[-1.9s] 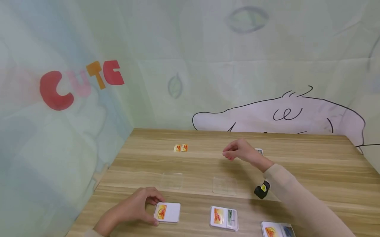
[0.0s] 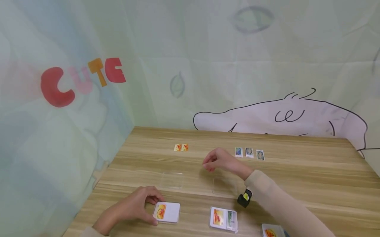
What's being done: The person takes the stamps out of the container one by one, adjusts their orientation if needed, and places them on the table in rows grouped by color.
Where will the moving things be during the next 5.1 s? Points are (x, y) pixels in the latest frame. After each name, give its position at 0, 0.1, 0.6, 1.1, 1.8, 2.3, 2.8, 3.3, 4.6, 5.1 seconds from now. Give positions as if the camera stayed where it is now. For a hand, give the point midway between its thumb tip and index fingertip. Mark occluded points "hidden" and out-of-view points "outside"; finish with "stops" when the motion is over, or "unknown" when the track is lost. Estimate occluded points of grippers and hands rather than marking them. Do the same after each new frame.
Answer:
right hand: (197, 164) (196, 165) (190, 169) (182, 174) (171, 181) (166, 187) (162, 192) (158, 195) (157, 200) (157, 203)

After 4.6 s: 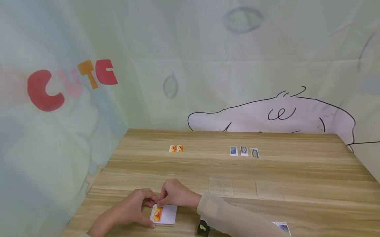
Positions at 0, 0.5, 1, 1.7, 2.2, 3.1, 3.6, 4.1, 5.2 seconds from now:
orange and yellow stamp: (157, 213) (157, 214) (157, 214) (160, 212) (161, 211) (162, 210) (163, 210) (163, 209) (164, 206)

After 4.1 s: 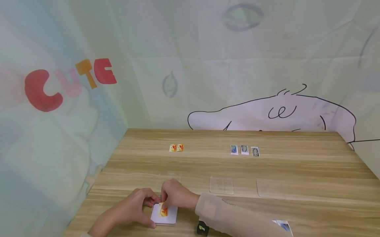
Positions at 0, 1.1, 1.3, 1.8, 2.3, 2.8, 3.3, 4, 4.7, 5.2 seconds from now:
orange and yellow stamp: (164, 209) (164, 206) (164, 205) (165, 202) (167, 199) (169, 196) (171, 193) (173, 189) (176, 183) (177, 179)
right hand: (157, 204) (158, 198) (158, 197) (160, 195) (161, 192) (163, 189) (166, 186) (168, 182) (171, 176) (172, 172)

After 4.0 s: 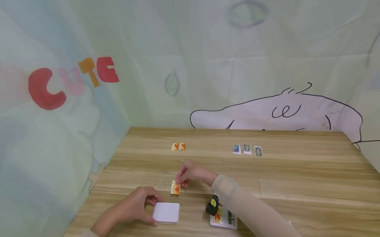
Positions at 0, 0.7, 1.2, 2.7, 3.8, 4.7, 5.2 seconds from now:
orange and yellow stamp: (175, 188) (178, 182) (179, 178) (183, 168) (188, 160) (190, 153) (191, 149)
right hand: (170, 181) (173, 175) (174, 171) (178, 164) (183, 156) (185, 149) (185, 145)

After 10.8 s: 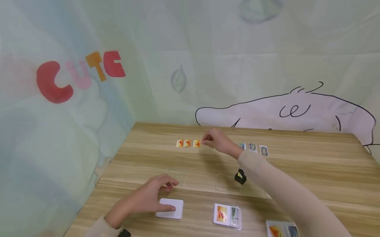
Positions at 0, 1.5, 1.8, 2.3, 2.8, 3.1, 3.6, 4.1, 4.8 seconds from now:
left hand: (171, 195) (202, 201) (206, 205) (213, 208) (215, 207) (215, 209) (216, 210) (215, 211) (214, 213)
right hand: (196, 142) (213, 159) (219, 163) (228, 173) (232, 186) (232, 193) (231, 199) (230, 204) (228, 206)

